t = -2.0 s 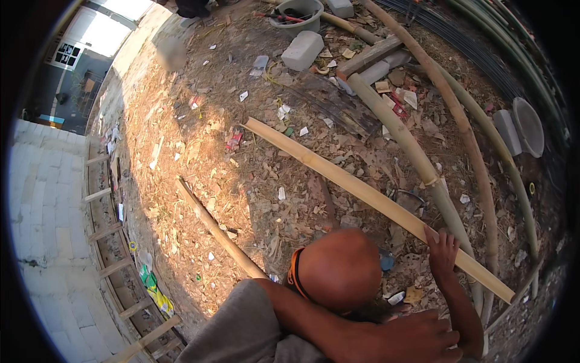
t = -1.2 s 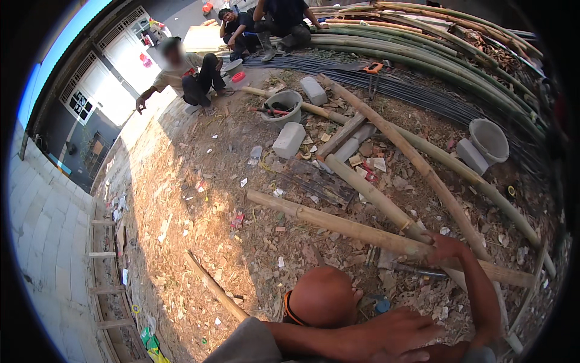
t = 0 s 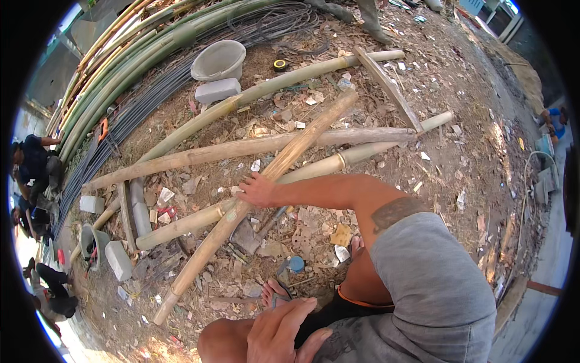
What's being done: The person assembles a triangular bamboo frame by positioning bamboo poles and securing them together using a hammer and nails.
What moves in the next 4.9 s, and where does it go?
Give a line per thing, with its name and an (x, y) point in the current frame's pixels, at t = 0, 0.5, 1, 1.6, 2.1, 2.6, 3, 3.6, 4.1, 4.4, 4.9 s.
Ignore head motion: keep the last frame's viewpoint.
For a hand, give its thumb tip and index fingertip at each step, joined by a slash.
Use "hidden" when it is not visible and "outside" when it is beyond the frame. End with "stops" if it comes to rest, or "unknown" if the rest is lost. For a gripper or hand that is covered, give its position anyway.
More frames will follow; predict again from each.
split yellow bamboo pole: (242, 208) (248, 207) (225, 211) (214, 231) (204, 228) hidden hidden outside (143, 288) (175, 231) (171, 220)
left hand: (329, 330)/(311, 301) (347, 325)/(322, 293) (287, 329)/(258, 311) (211, 291)/(169, 275) (210, 305)/(197, 302) (112, 342)/(112, 350) unknown
right hand: (255, 205)/(240, 194) (266, 204)/(254, 190) (240, 189)/(235, 189) (225, 196)/(220, 196) (199, 211)/(177, 218) (208, 212)/(175, 169) (213, 230)/(179, 197) (222, 241)/(193, 214) (208, 278)/(163, 250) (210, 227)/(172, 185) (205, 230)/(165, 188)

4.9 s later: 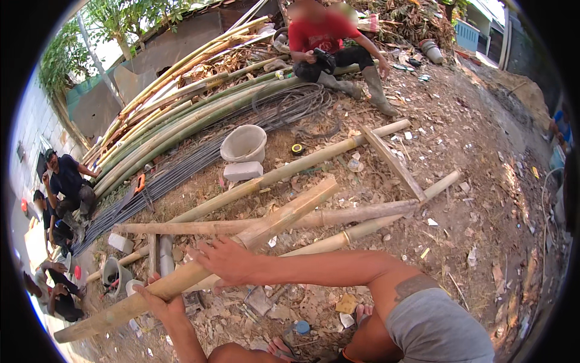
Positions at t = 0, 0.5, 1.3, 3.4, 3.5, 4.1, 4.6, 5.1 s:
split yellow bamboo pole: (190, 274) (210, 245) (228, 268) (220, 304) (221, 297) (223, 301) (249, 248) (279, 207)
weathered brown bamboo pole: (249, 226) (249, 226) (249, 226) (249, 226) (249, 226) (272, 210) (279, 186) (290, 202)
left hand: (131, 285)/(146, 280) (192, 296)/(162, 269) (205, 306)/(200, 294) (182, 328)/(177, 319) (182, 319)/(177, 309) (176, 311)/(174, 296) (219, 268)/(216, 257) (267, 220)/(262, 211)
right hand: (216, 286)/(189, 249) (246, 230)/(239, 221) (280, 308)/(265, 297) (344, 228)/(340, 210) (350, 230)/(342, 208) (345, 216)/(340, 203) (337, 185)/(331, 170) (338, 208)/(335, 193)

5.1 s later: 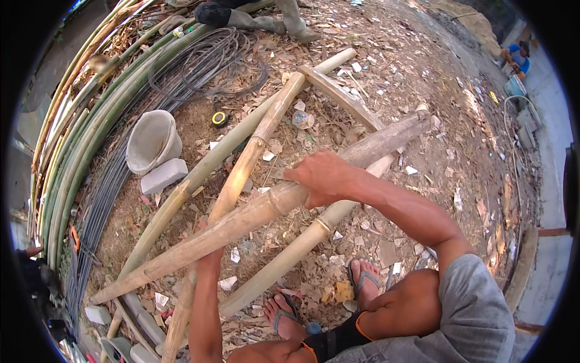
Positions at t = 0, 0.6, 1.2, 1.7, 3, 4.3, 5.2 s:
split yellow bamboo pole: (224, 204) (213, 216) (210, 224) (210, 224) (207, 295) (251, 279) (203, 263)
weathered brown bamboo pole: (240, 221) (241, 231) (232, 240) (242, 235) (194, 227) (245, 240) (245, 240)
left hand: (218, 233)/(207, 224) (217, 227)/(200, 218) (214, 277)/(190, 269) (195, 278)/(173, 253) (183, 331)/(171, 324) (181, 343)/(169, 335) (196, 288)/(184, 283)
right hand: (310, 203)/(298, 182) (311, 206)/(295, 184) (318, 216)/(309, 193) (307, 223)/(299, 201) (312, 185)/(290, 149) (279, 275)/(257, 238) (268, 171)/(243, 154)

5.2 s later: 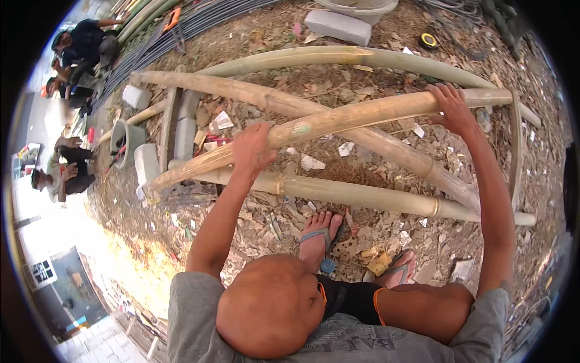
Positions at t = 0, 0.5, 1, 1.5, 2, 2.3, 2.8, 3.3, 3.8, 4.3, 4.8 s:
split yellow bamboo pole: (304, 129) (308, 131) (336, 114) (335, 105) (341, 104) (344, 96) (345, 94) (355, 89) (357, 84) stops
weathered brown bamboo pole: (322, 116) (322, 116) (322, 116) (322, 116) (322, 116) (322, 116) (322, 116) (322, 116) (336, 118) (348, 119) (343, 126)
left hand: (276, 145)/(270, 131) (274, 150)/(269, 136) (264, 138)/(262, 128) (258, 133)/(257, 122) (258, 129)/(258, 118) (258, 125)/(256, 114) (251, 127)/(250, 113) (259, 128)/(249, 106) (412, 174)/(431, 141) (434, 188)/(440, 166) (438, 189)/(441, 164)
right hand: (435, 122)/(432, 89) (441, 109)/(434, 87) (429, 99)/(425, 85) (424, 95)/(420, 82) (427, 95)/(423, 84) (423, 91)/(420, 80) (420, 90)/(418, 76) (422, 108)/(439, 80) (489, 234)/(485, 232) (493, 223)/(489, 221) (492, 220)/(490, 220)

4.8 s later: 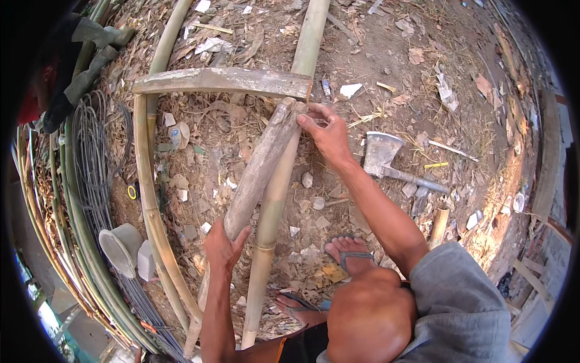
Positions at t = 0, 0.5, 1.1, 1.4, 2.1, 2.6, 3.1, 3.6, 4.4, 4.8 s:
weathered brown bamboo pole: (228, 234) (231, 229) (231, 236) (227, 241) (232, 241) (232, 242) (231, 241) (231, 241) (218, 261) (212, 259)
metal hatchet: (393, 168) (391, 169) (387, 184) (323, 114) (269, 106) (265, 102) (281, 94) (329, 104) (343, 93) (383, 188)
left hand: (247, 228)/(225, 217) (253, 223)/(222, 209) (249, 225)/(230, 217) (243, 227)/(229, 216) (241, 226)/(233, 215) (241, 226)/(235, 214) (242, 224)/(237, 210) (242, 223)/(236, 210) (246, 214)/(242, 206) (259, 208)/(226, 190)
right hand: (297, 118)/(304, 109) (372, 153)/(384, 139) (393, 208)/(405, 214) (368, 175)/(384, 160) (318, 169)/(342, 146) (307, 167)/(334, 147) (310, 161)/(331, 139) (336, 148)/(352, 131) (365, 138)/(383, 145) (354, 218)/(369, 219)

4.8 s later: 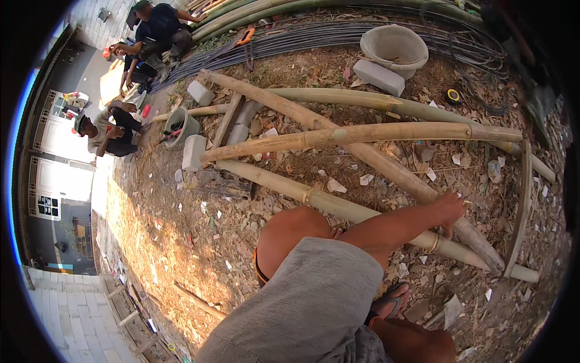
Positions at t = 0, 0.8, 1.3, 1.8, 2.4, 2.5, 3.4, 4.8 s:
weathered brown bamboo pole: (358, 148) (340, 153) stops
left hand: (444, 234)/(459, 208) (355, 186)/(354, 172) (248, 250)/(255, 263) (175, 361)/(184, 318) (137, 227)/(170, 246) (137, 190)/(161, 219) outside (221, 39)/(232, 43)
right hand: (425, 305)/(417, 314) (383, 278)/(381, 278) outside outside (542, 97)/(525, 161) (498, 54)/(500, 122) outside (207, 34)/(215, 36)

